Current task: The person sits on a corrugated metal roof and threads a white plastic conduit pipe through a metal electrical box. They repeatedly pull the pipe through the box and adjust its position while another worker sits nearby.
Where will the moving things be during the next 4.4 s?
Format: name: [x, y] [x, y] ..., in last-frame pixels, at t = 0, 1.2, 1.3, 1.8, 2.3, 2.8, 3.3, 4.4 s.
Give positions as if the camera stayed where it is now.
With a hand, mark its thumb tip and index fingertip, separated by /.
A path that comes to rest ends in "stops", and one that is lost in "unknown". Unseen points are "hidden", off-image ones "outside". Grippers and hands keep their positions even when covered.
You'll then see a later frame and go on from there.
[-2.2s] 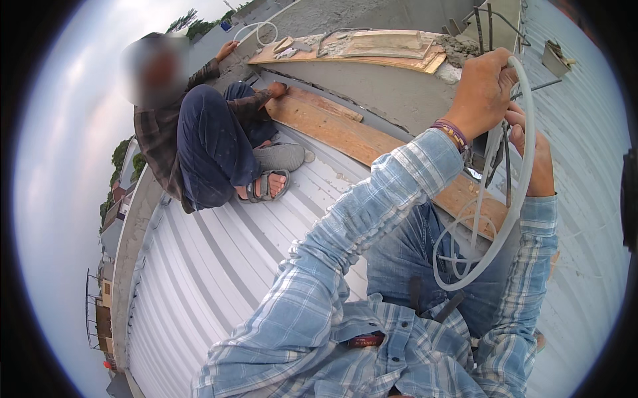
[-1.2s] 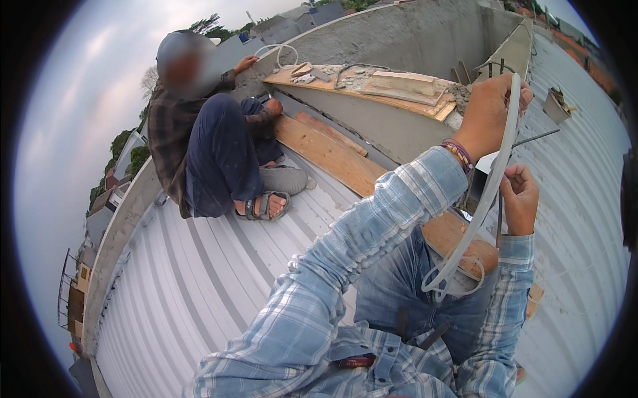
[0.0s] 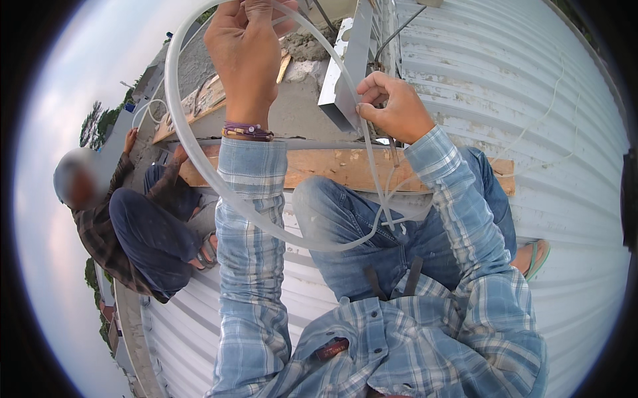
translucent white plastic hose: [344, 72] [340, 78] [335, 76] [333, 73] [335, 82] [331, 148] [340, 81] [341, 84]
left hand: outside [319, 35]/[318, 34] [298, 24]/[297, 24] [321, 50]/[321, 48] [305, 44]/[309, 46] [298, 51]/[297, 48] [309, 40]/[310, 38] [321, 49]/[314, 47]
right hand: [361, 108]/[362, 94] [352, 111]/[351, 96] [351, 117]/[351, 104] [345, 91]/[343, 76] [348, 105]/[344, 91] [337, 103]/[334, 91] [348, 103]/[346, 89] [356, 102]/[349, 88]

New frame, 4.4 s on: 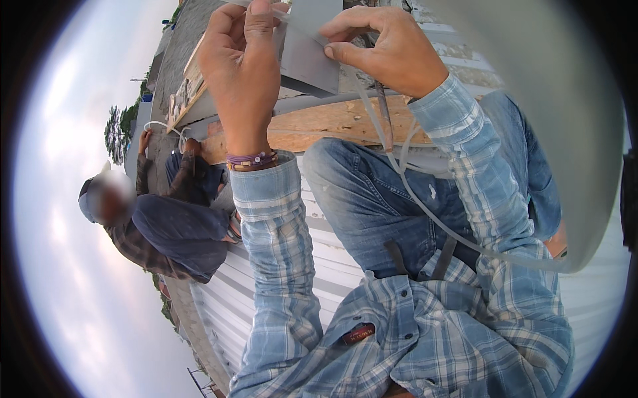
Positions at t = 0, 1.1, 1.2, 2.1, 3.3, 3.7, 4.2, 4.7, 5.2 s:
translucent white plastic hose: [307, 33] [295, 28] [296, 29] [295, 28] [295, 30] [285, 36] [285, 36] [281, 36] [276, 41]
left hand: [257, 2]/[260, 2] [252, 9]/[244, 12] [253, 9]/[244, 12] [259, 7]/[253, 12] [261, 8]/[255, 12] [248, 15]/[240, 20] [250, 14]/[242, 18] [240, 15]/[234, 18] [234, 20]/[227, 24]
right hand: [333, 49]/[324, 34] [339, 43]/[320, 32] [341, 46]/[321, 32] [337, 45]/[319, 32] [339, 48]/[320, 37] [333, 54]/[312, 42] [332, 52]/[311, 40] [331, 53]/[309, 38] [328, 56]/[305, 43]

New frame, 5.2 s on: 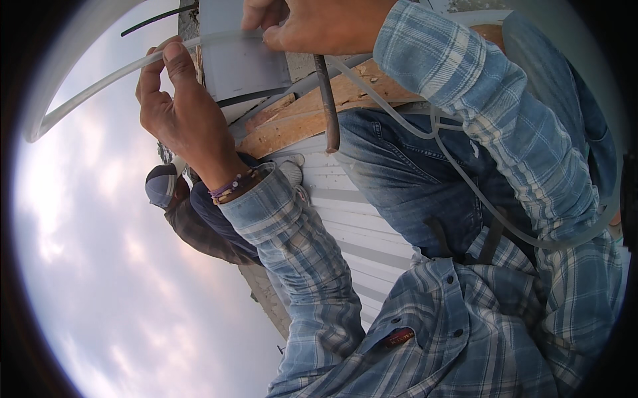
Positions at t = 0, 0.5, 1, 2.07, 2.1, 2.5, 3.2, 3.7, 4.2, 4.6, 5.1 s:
right hand: [282, 26]/[261, 23] [279, 25]/[257, 22] [273, 21]/[255, 19] [269, 26]/[249, 24] [269, 26]/[249, 25] [269, 22]/[249, 18] [270, 21]/[252, 19] [272, 22]/[253, 23] [266, 22]/[248, 23] [259, 25]/[250, 21] [261, 24]/[255, 20]

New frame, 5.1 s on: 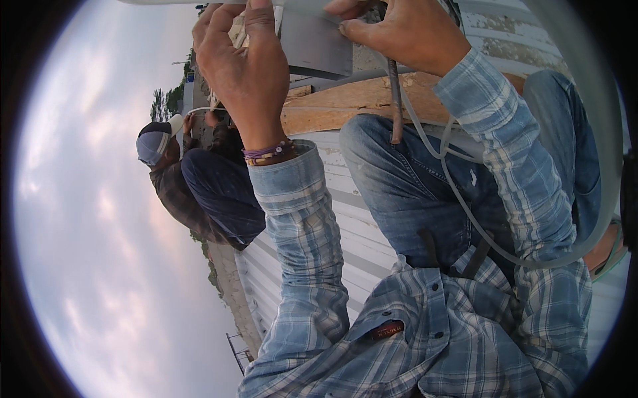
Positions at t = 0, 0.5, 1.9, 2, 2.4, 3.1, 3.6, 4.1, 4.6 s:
translucent white plastic hose: [299, 5] [332, 13] [558, 134] [540, 126] [516, 185] [465, 262] [318, 186] [315, 307] [320, 248]
left hand: [240, 6]/[237, 6] [277, 2]/outside [437, 218]/[457, 203] [409, 215]/[426, 202] [382, 232]/[387, 217] [443, 255]/[438, 237] [364, 222]/[347, 208] [298, 291]/[243, 254] [244, 283]/[265, 258]
right hand: [344, 21]/[333, 13] [357, 29]/[345, 9] unknown

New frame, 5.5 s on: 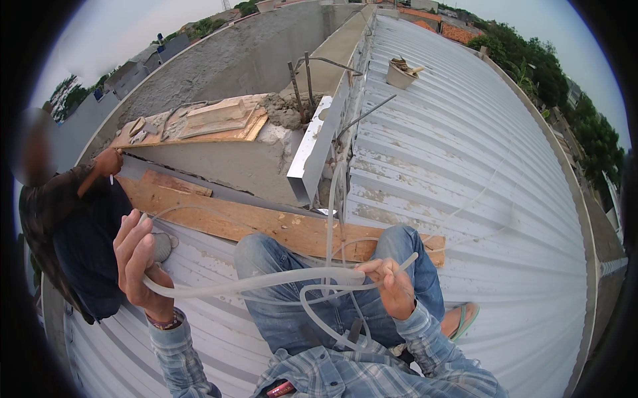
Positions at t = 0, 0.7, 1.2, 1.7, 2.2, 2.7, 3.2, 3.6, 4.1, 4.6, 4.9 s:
translucent white plastic hose: [289, 277] [415, 283] [329, 223] [335, 223] [323, 223] [322, 224] [317, 216] [332, 222] [351, 207] [378, 248] [383, 252]
left hand: [163, 256]/[153, 232] [332, 277]/[344, 272] [376, 287]/[397, 256] [409, 307]/[433, 284] [376, 306]/[393, 292] [352, 320]/[384, 305] [347, 321]/[368, 294] [328, 314]/[341, 313] [293, 329]/[300, 289] [220, 311]/[208, 302] [248, 323]/[239, 311]
right hand: [387, 270]/[383, 286] [479, 228]/[453, 220] [407, 247]/[395, 230] [449, 260]/[422, 244] [401, 312]/[394, 314] [383, 340]/[364, 339] [360, 330]/[355, 346] [335, 328]/[327, 343] [389, 303]/[375, 335] [562, 231]/[556, 232] [609, 249]/[607, 249]

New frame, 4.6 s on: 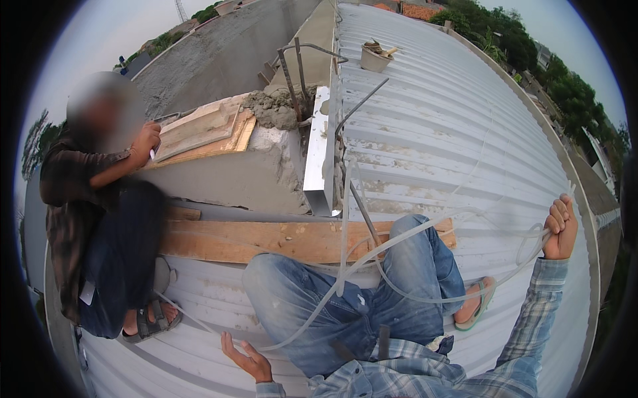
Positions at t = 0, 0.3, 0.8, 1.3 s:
left hand: [240, 341]/[225, 333] [271, 345]/[259, 334] [296, 351]/[286, 341] [292, 350]/[283, 340]
right hand: [571, 200]/[566, 201] [610, 208]/[609, 209] unknown

